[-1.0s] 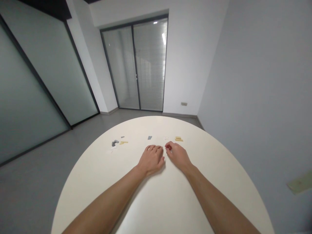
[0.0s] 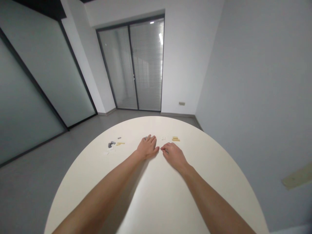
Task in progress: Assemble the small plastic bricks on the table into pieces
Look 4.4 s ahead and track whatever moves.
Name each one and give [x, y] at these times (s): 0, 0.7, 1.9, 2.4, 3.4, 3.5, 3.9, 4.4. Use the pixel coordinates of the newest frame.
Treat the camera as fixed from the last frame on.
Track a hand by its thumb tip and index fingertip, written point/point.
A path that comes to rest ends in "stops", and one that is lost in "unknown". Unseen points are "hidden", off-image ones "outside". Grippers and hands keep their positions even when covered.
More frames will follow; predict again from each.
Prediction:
light gray flat plate: hidden [167, 152] [168, 152] [168, 152] [161, 151] [161, 150] stops
small gray brick: [114, 142] [114, 142] hidden [142, 147] [158, 150] stops
left hand: [158, 147]/[157, 139] [148, 144]/[147, 138] [140, 144]/[138, 138] [142, 147]/[143, 142] [156, 152]/[161, 148] [157, 152]/[160, 147] [157, 152]/[161, 149] [156, 149]/[157, 148]

